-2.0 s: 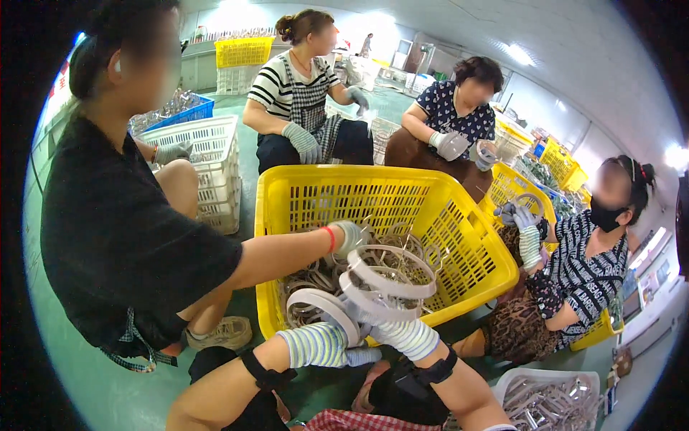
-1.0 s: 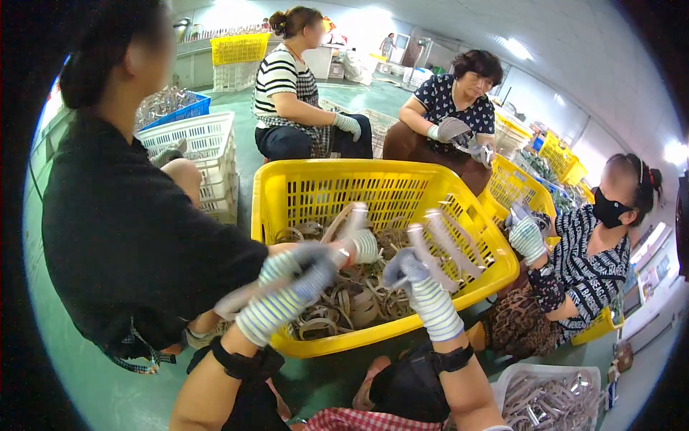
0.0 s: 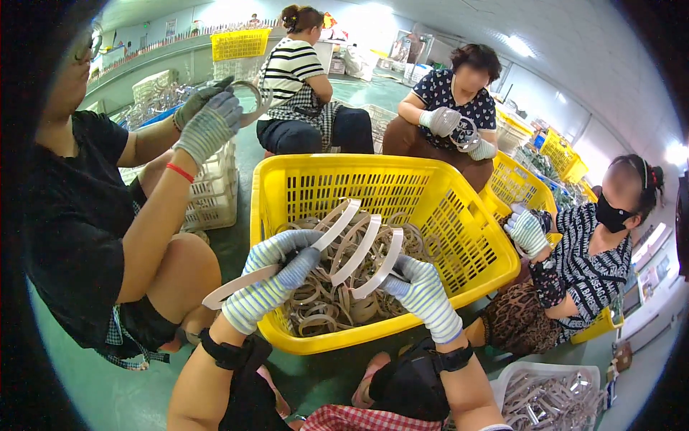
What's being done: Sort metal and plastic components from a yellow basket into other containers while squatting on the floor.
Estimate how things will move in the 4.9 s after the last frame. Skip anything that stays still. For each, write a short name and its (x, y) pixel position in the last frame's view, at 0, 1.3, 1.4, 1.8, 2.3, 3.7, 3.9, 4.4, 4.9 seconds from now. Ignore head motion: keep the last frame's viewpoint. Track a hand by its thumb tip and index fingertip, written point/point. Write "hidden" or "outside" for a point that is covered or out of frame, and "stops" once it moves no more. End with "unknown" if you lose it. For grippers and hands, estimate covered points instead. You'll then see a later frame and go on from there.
three-pronged metal rack with two rings: (368, 259) (370, 255) (370, 257) (371, 260) (366, 260) (342, 261) (345, 257) (338, 257) (551, 290)
single grey ring: (335, 226) (337, 234) (337, 234) (339, 233) (331, 230) (316, 232) (316, 233) (309, 244) (527, 264)
single grey ring: (239, 288) (243, 295) (243, 296) (244, 300) (239, 299) (226, 293) (230, 276) (231, 262) (245, 231)
left hand: (316, 256)/(322, 240) (325, 283)/(329, 260) (325, 281)/(328, 251) (319, 278)/(321, 256) (294, 254)/(304, 227) (293, 257)/(296, 248) (292, 253)/(295, 254) (295, 237)/(295, 246) (299, 212)/(306, 206)
right hand: (379, 278)/(378, 263) (381, 277)/(377, 259) (380, 279)/(374, 262) (384, 280)/(374, 278) (382, 282)/(376, 285) (359, 287)/(356, 281) (358, 280)/(358, 278) (367, 275)/(367, 269) (574, 322)/(564, 312)

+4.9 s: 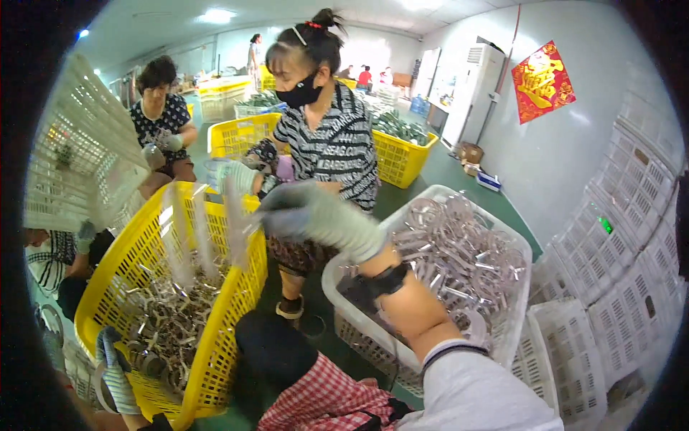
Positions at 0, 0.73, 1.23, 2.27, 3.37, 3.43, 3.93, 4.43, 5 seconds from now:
single grey ring: (103, 386) (116, 380) (117, 404) (157, 363) (182, 362) (171, 358) (91, 304) (104, 301) (99, 304)
three-pronged metal rack with wavy wires: hidden hidden hidden hidden hidden hidden (146, 293) (151, 275) (150, 252)
left hand: (104, 341)/(106, 332) (128, 343)/(126, 332) (117, 352)/(125, 348) (181, 375)/(180, 372) (194, 379)/(196, 380) (188, 370)/(192, 371) (107, 269)/(111, 264) (108, 265)/(110, 260) (103, 262)/(111, 257)
right hand: (268, 222)/(264, 220) (500, 228)/(503, 229) (227, 186)/(229, 201) (145, 253)/(142, 267) (138, 260)/(140, 272) (136, 259)/(137, 273) (150, 282)/(161, 285) (150, 267)/(152, 272) (148, 260)/(146, 257)

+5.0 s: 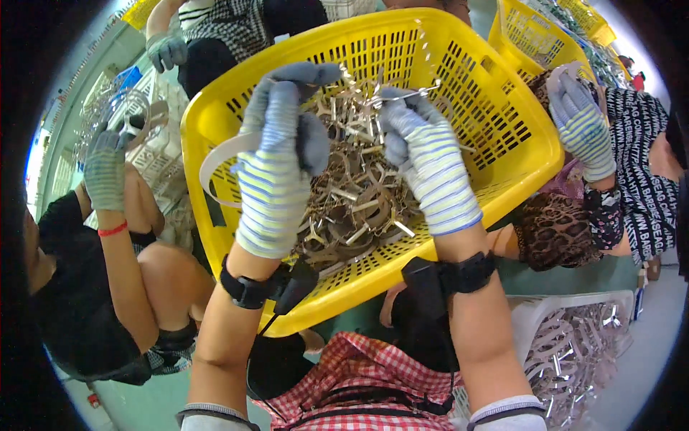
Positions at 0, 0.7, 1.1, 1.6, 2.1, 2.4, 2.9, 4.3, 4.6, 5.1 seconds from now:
single grey ring: (229, 169) (327, 210) (351, 223) (328, 183) (339, 220) (336, 229) (365, 219) hidden hidden hidden
three-pronged metal rack with wavy wires: (401, 99) (427, 87) (447, 91) (449, 91) (447, 92) (445, 89) (440, 92) (367, 166) (369, 180) (356, 191)
stack of grey rings: hidden hidden hidden hidden hidden hidden hidden (287, 174) (300, 190) (297, 209)
left hand: (287, 84)/(316, 76) (351, 233)/(360, 232) (348, 235)/(355, 228) (346, 194)/(338, 191) (334, 249)/(337, 247) (352, 258)/(348, 252) (350, 248)/(351, 233) (242, 172)/(268, 171) (258, 178)/(305, 192) (253, 166)/(279, 172)
right hand: (390, 109)/(385, 98) (431, 85)/(433, 87) (440, 84)/(442, 86) (446, 79)/(448, 85) (436, 79)/(437, 85) (448, 85)/(449, 90) (430, 79)/(431, 83) (338, 180)/(340, 151) (334, 193)/(337, 146) (332, 216)/(329, 184)

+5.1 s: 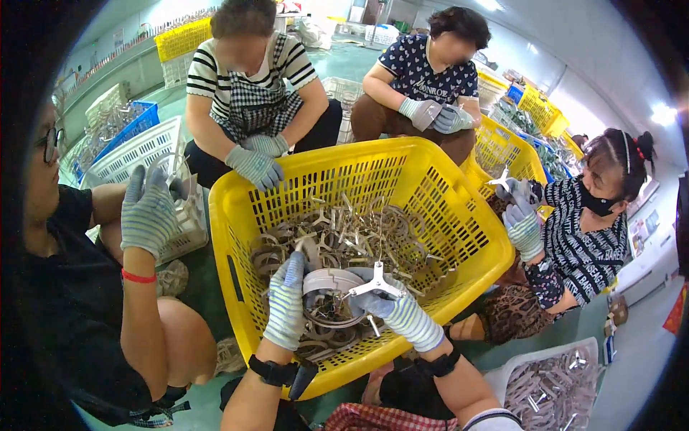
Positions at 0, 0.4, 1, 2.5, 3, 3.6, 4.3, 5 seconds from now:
three-pronged metal rack with wavy wires: (378, 283) (383, 281) (389, 276) (388, 267) (388, 269) (371, 292) (388, 279) (367, 281)
stack of grey rings: (332, 293) (334, 260) (337, 269) (273, 282) (270, 283) (254, 270) (239, 269) (237, 270)
single grey ring: hidden hidden hidden (312, 236) (306, 234) (313, 255) (302, 247) (309, 249)
left hand: (301, 255)/(317, 263) (332, 265)/(342, 258) (361, 298)/(365, 288) (316, 267)/(321, 263) (319, 261)/(327, 253) (283, 250)/(302, 250) (266, 243)/(284, 255) (279, 250)/(289, 256)
right hand: (362, 299)/(356, 278) (360, 289)/(360, 270) (368, 284)/(362, 280) (378, 276)/(372, 273) (375, 279)/(375, 275) (378, 304)/(373, 292) (393, 286)/(386, 276) (376, 293)/(372, 275)

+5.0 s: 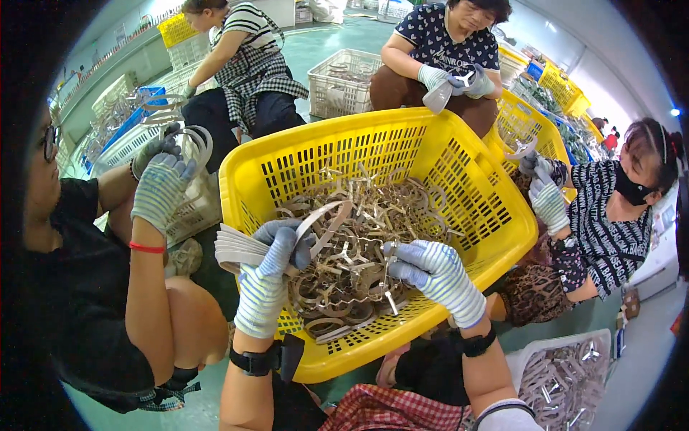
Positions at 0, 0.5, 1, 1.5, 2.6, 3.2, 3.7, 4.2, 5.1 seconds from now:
three-pronged metal rack with wavy wires: (385, 259) (385, 257) (415, 236) (421, 234) (430, 220) (401, 240) (378, 256) (386, 243) (387, 250)
stack of grey rings: (243, 250) (246, 248) (267, 270) (272, 281) (263, 291) (311, 294) (274, 270) (297, 296) (282, 280)
single grey ring: (322, 225) (326, 223) (354, 227) (361, 231) (399, 181) (383, 206) (355, 215) (374, 217) (372, 220)
left hand: (288, 226)/(300, 233) (294, 227)/(306, 228) (337, 279)/(335, 256) (349, 281)/(346, 258) (321, 250)/(300, 203) (374, 277)/(364, 233) (336, 244)/(319, 203) (366, 263)/(341, 224) (355, 269)/(334, 218)
right hand: (394, 272)/(390, 252) (395, 271)/(390, 249) (422, 245)/(419, 225) (425, 244)/(424, 222) (430, 233)/(423, 229) (408, 248)/(400, 252) (394, 254)/(373, 273) (403, 240)/(395, 261) (402, 249)/(376, 271)

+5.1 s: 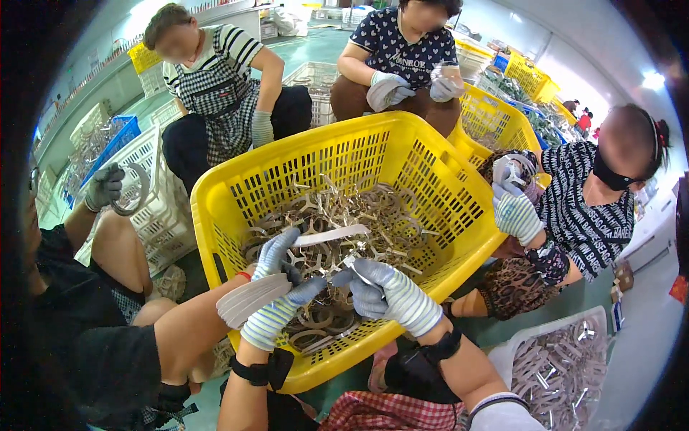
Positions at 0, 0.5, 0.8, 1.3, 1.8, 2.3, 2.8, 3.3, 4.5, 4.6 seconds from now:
three-pronged metal rack with wavy wires: (348, 262) (350, 258) (356, 272) (352, 259) (345, 271) (375, 306) (417, 271) (449, 264) (416, 285) (415, 286)
stack of grey rings: (253, 300) (256, 315) (267, 316) (265, 314) (263, 328) (313, 317) (330, 325) hidden (279, 324) (279, 327)
single grey ring: (331, 235) (342, 245) (352, 253) (346, 246) (341, 263) (375, 297) (418, 267) (450, 260) (408, 285) (407, 285)
left hand: (321, 283)/(294, 236) (319, 276)/(305, 268) (332, 283)/(301, 247) (323, 274)/(296, 239) (326, 292)/(317, 269) (369, 347)/(381, 336) (387, 320)/(387, 307) (335, 295)/(336, 280) (329, 275)/(337, 272) (333, 278)/(340, 273)
right hand: (361, 260)/(339, 284) (363, 258)/(337, 283) (364, 274)/(347, 294) (358, 266)/(345, 279) (358, 276)/(340, 292) (361, 320)/(343, 306) (407, 310)/(393, 294) (427, 264)/(411, 247) (423, 301)/(414, 280) (422, 301)/(414, 281)

